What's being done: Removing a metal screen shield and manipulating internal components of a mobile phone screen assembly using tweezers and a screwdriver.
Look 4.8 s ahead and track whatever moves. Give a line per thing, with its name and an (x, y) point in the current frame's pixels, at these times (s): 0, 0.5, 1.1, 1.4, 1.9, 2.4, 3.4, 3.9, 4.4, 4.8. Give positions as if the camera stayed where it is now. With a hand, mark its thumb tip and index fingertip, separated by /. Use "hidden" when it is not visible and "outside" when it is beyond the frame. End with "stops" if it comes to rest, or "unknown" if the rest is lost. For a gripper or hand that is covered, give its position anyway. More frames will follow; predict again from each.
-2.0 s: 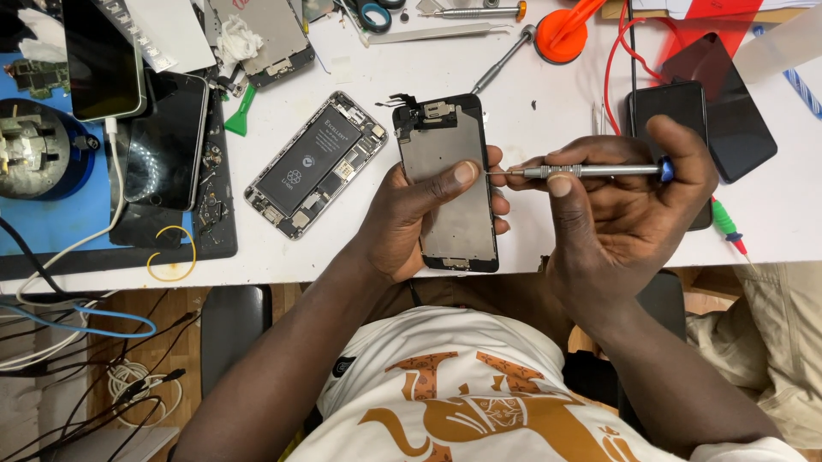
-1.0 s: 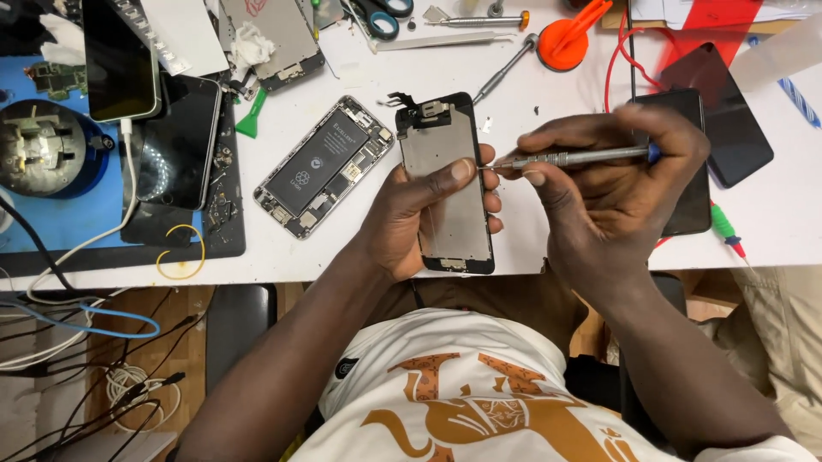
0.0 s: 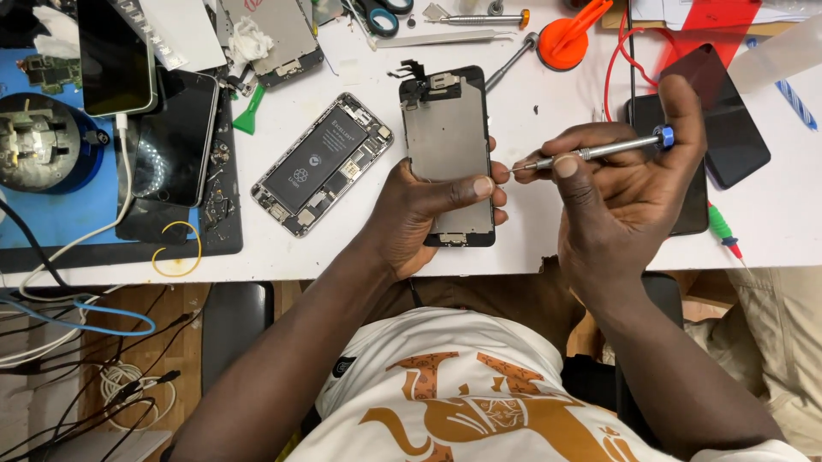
phone screen assembly: (448, 157) (449, 155) (444, 155) (445, 155) (446, 155) (446, 153) (441, 153) (442, 155) (442, 150) (446, 121)
silver screwdriver with blue cap: (595, 151) (594, 150) (587, 164) (596, 170) (592, 170) (587, 179) (575, 189) (572, 187) (594, 178) (568, 167)
left hand: (491, 184)/(495, 150) (492, 181)/(497, 153) (489, 176)/(497, 169) (490, 176)/(494, 167) (490, 178)/(494, 159) (474, 171)/(485, 174) (467, 173)/(476, 173) (468, 175)/(480, 179) (466, 172)/(485, 179) (469, 166)/(457, 118)
right hand: (567, 157)/(673, 86) (566, 155)/(672, 86) (553, 168)/(676, 107) (560, 171)/(684, 120) (554, 173)/(680, 119) (550, 184)/(671, 123) (564, 190)/(606, 184) (584, 181)/(602, 171) (566, 183)/(680, 118) (541, 170)/(596, 125)

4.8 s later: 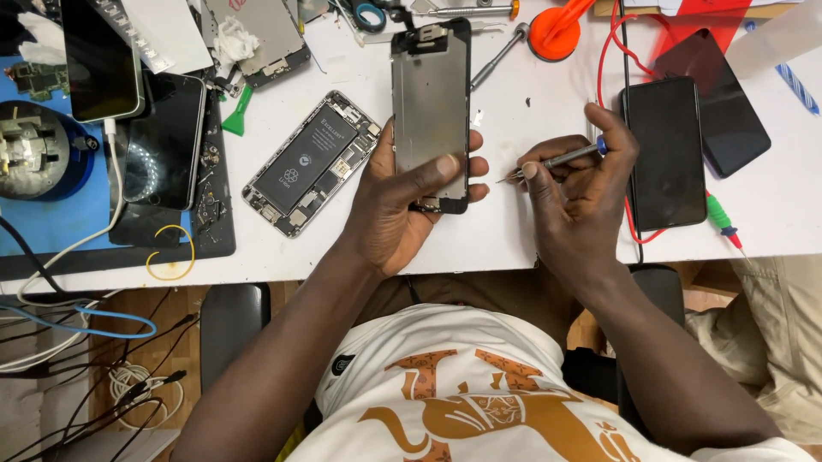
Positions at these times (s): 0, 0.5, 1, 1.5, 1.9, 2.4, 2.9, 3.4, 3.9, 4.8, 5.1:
phone screen assembly: (430, 117) (444, 128) (448, 128) (449, 128) (447, 127) (447, 128) (427, 111) (420, 134) (447, 162) (492, 191) (490, 190)
silver screwdriver with blue cap: (556, 160) (601, 186) (567, 195) (563, 195) (558, 208) (554, 210) (573, 167) (531, 166) (622, 181) (613, 204) (609, 204)
left hand: (454, 162)/(443, 113) (459, 175)/(456, 136) (457, 176)/(456, 139) (458, 178)/(455, 138) (459, 179)/(452, 140) (460, 178)/(455, 139) (441, 166)/(435, 96) (409, 160)/(428, 87) (454, 169)/(406, 77) (500, 205)/(506, 192) (500, 205)/(506, 190)
right hand: (529, 164)/(584, 116) (566, 189)/(709, 134) (529, 198)/(652, 145) (525, 194)/(640, 149) (533, 208)/(596, 201) (570, 211)/(579, 194) (549, 169)/(652, 106) (506, 175)/(550, 123) (596, 181)/(734, 125) (582, 213)/(717, 159) (576, 215)/(708, 162)

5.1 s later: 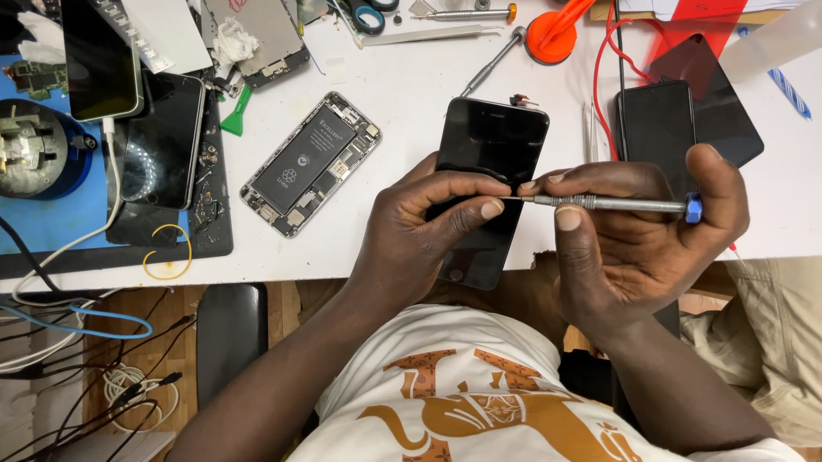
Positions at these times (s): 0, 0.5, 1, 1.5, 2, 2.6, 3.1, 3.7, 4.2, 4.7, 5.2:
phone screen assembly: (487, 190) (479, 198) (470, 231) (473, 236) (473, 238) (451, 223) (438, 221) (420, 163) (422, 148) (471, 171) (470, 174)
silver screwdriver with blue cap: (604, 203) (632, 199) (646, 214) (643, 193) (638, 191) (590, 177) (576, 159) (546, 184) (580, 174) (591, 164) (589, 169)
left hand: (496, 204)/(502, 189) (490, 198)/(459, 110) (488, 207)/(492, 173) (495, 216)/(497, 172) (494, 217)/(495, 176) (468, 201)/(473, 158) (453, 196)/(455, 153) (415, 156)/(407, 105) (440, 167)/(450, 149) (487, 198)/(489, 176) (486, 196)/(491, 184)
right hand: (571, 214)/(699, 161) (602, 206)/(762, 159) (608, 208)/(779, 172) (610, 197)/(757, 156) (604, 197)/(752, 154) (619, 176)/(616, 159) (528, 166)/(624, 139) (520, 195)/(584, 126) (551, 182)/(648, 109) (560, 168)/(683, 85) (553, 176)/(673, 96)

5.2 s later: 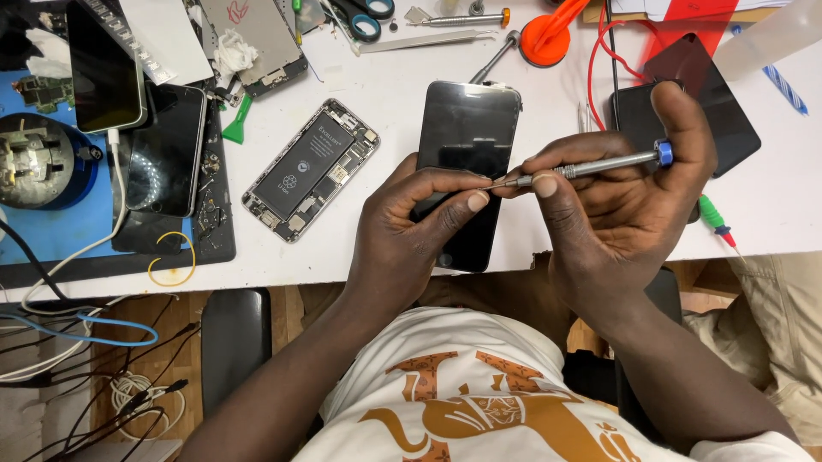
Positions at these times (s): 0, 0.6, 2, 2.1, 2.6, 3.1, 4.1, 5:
phone screen assembly: (465, 177) (462, 178) (447, 168) (447, 168) (446, 168) (441, 167) (433, 167) (462, 177)
silver screwdriver with blue cap: (581, 169) (590, 169) (554, 212) (557, 212) (556, 214) (553, 238) (544, 248) (588, 208)
left hand: (481, 198)/(486, 186) (473, 190)/(479, 179) (433, 166)/(447, 160) (433, 165)/(447, 159) (434, 166)/(446, 159) (435, 169)/(442, 159) (431, 170)/(434, 157) (478, 201)/(475, 186)
right hand: (546, 177)/(660, 96) (558, 175)/(685, 96) (529, 226)/(636, 134) (532, 228)/(640, 132) (529, 232)/(638, 140) (574, 242)/(576, 214) (538, 248)/(569, 240) (560, 206)/(641, 189)

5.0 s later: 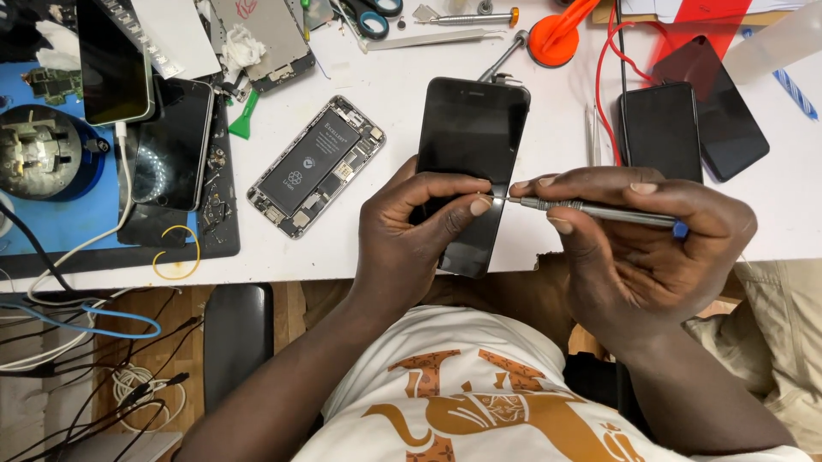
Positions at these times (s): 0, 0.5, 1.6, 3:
phone screen assembly: (467, 177) (471, 178) (469, 181) (459, 156)
silver screwdriver with blue cap: (595, 210) (584, 207) (616, 199) (518, 171)
left hand: (483, 201)/(481, 186) (486, 203)/(486, 188) (485, 199)/(465, 141) (383, 131)/(449, 120)
right hand: (567, 208)/(649, 193) (556, 207)/(636, 190) (599, 195)/(682, 181) (489, 177)/(498, 141)

